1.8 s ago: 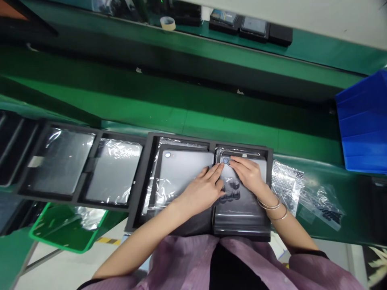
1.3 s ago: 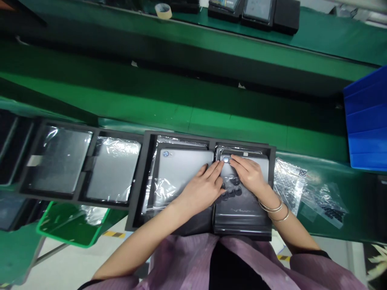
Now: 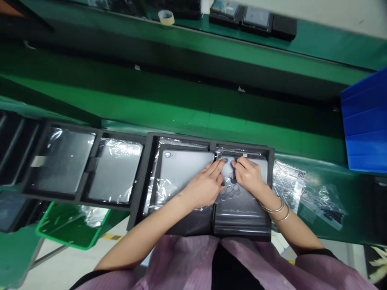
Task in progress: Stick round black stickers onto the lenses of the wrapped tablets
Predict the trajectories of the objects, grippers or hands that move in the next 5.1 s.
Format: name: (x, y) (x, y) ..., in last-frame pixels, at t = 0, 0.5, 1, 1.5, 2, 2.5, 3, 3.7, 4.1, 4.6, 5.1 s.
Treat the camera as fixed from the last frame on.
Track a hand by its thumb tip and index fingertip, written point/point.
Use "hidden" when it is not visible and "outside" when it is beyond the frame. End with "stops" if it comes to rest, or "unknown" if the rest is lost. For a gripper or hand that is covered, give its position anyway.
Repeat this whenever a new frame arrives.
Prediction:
grey tablet in plastic wrap: (183, 185) (183, 185) (183, 185) (183, 185) (183, 185) (185, 192) (192, 191) (191, 193) (190, 193) stops
clear sheet of oval lens covers: (230, 188) (228, 187) (222, 199) (171, 255) (150, 248) (136, 213) (152, 193) stops
left hand: (223, 186)/(221, 177) (222, 184)/(221, 172) (214, 195)/(219, 196) (182, 243)/(188, 243) (153, 233)/(163, 241) (143, 191)/(149, 199) (158, 177)/(162, 166) (160, 175)/(165, 163) stops
right hand: (236, 166)/(231, 166) (238, 167)/(230, 162) (239, 188)/(237, 174) (188, 236)/(178, 232) (158, 236)/(149, 232) (163, 164)/(162, 163) (170, 163)/(165, 160) (170, 162)/(168, 163) (172, 162)/(170, 161) stops

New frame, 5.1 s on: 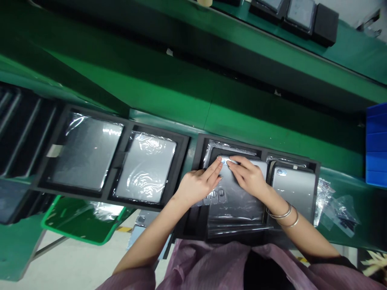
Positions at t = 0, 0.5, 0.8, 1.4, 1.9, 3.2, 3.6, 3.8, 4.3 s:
grey tablet in plastic wrap: (292, 202) (292, 202) (292, 202) (292, 202) (292, 202) (321, 213) (289, 190) (284, 186) (291, 203)
grey tablet in plastic wrap: (237, 197) (236, 198) (236, 198) (235, 196) (230, 191) (232, 197) (228, 193) stops
clear sheet of oval lens covers: (212, 196) (214, 194) (217, 194) (221, 194) (222, 189) (244, 214) (229, 200) (251, 259) (278, 260)
left hand: (218, 177)/(221, 167) (219, 176)/(220, 163) (222, 174)/(220, 163) (223, 176)/(220, 164) (231, 169)/(224, 163) (259, 182)/(255, 186) (240, 174)/(231, 170) (265, 227)/(258, 210) (283, 232)/(273, 215)
right hand: (236, 169)/(226, 164) (235, 168)/(229, 164) (235, 169)/(228, 164) (231, 171)/(226, 166) (251, 169)/(237, 163) (371, 183)/(359, 183) (323, 173)/(319, 170) (304, 188)/(306, 186) (307, 201)/(302, 202)

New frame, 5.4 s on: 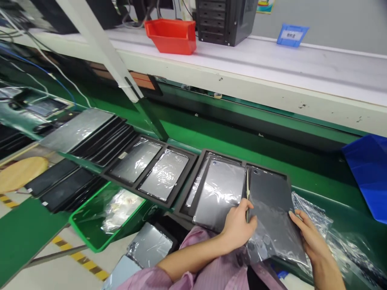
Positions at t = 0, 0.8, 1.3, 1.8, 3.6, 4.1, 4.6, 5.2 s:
grey tablet in plastic wrap: (272, 213) (195, 188) (163, 178) hidden (166, 172) stops
grey tablet in plastic wrap: (219, 195) (223, 200) (225, 202) (225, 202) hidden hidden (134, 159) (137, 158)
clear sheet of oval lens covers: (249, 251) (178, 224) (147, 212) hidden hidden hidden (127, 181) (204, 177)
right hand: (289, 213)/(291, 215) (217, 192)/(223, 176) (234, 193)/(236, 200) (235, 190)/(235, 195) (241, 183)/(246, 180) (257, 196)/(262, 194) (248, 193)/(249, 190) (261, 172)/(259, 171)

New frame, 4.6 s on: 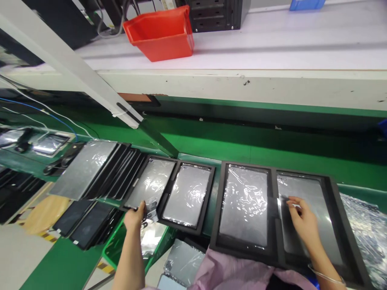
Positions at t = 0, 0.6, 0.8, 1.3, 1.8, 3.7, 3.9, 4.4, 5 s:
clear sheet of oval lens covers: (150, 213) (233, 195) (239, 190) (275, 251) (281, 248) hidden (229, 251) (239, 257) (278, 260)
clear plastic wrap film: (307, 216) (300, 214) (304, 215) (325, 247) (311, 228) (309, 220) stops
clear plastic wrap film: (244, 206) (244, 206) (244, 206) (244, 206) (244, 206) (251, 214) (251, 222) (247, 217) (247, 213)
left hand: (144, 200)/(141, 204) (243, 175)/(244, 169) (250, 173)/(245, 167) (303, 254)/(310, 238) (304, 229)/(301, 239) unknown
right hand: (289, 205)/(288, 201) (297, 177)/(293, 175) (304, 184)/(300, 187) (382, 274)/outside (305, 190)/(304, 190) (270, 193)/(271, 198) (262, 192)/(262, 195) (256, 213)/(244, 205) (297, 168)/(297, 173)

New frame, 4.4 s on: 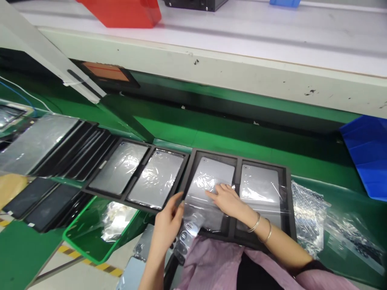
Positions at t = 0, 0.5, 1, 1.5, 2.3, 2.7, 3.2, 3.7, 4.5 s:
clear sheet of oval lens covers: (187, 234) (218, 234) (240, 232) (240, 236) (238, 235) (224, 236) (182, 229) (184, 216) (210, 217)
left hand: (186, 203)/(184, 194) (221, 200)/(220, 220) (253, 205)/(251, 202) (257, 210)/(246, 204) (257, 210)/(246, 207) (233, 205)/(228, 221) (185, 205)/(185, 222) (181, 194)/(183, 209) (211, 205)/(212, 211)
right hand: (216, 198)/(207, 191) (256, 159)/(257, 164) (249, 164)/(247, 166) (250, 163)/(248, 167) (249, 166)/(246, 169) (252, 159)/(250, 164) (203, 158)/(203, 162) (205, 159)/(204, 162) (233, 166)/(230, 170)

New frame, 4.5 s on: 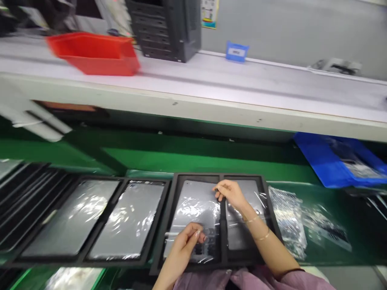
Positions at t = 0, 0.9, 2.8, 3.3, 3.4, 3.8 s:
clear sheet of oval lens covers: (203, 243) (259, 241) (260, 235) stops
sheet of round black stickers: (333, 232) (333, 232) (333, 232) (331, 226) (330, 225) (329, 221)
left hand: (202, 230)/(203, 237) (258, 238)/(263, 236) (259, 233)/(260, 231) (261, 233)/(265, 232) stops
right hand: (217, 185)/(216, 189) (321, 238)/(323, 228) unknown

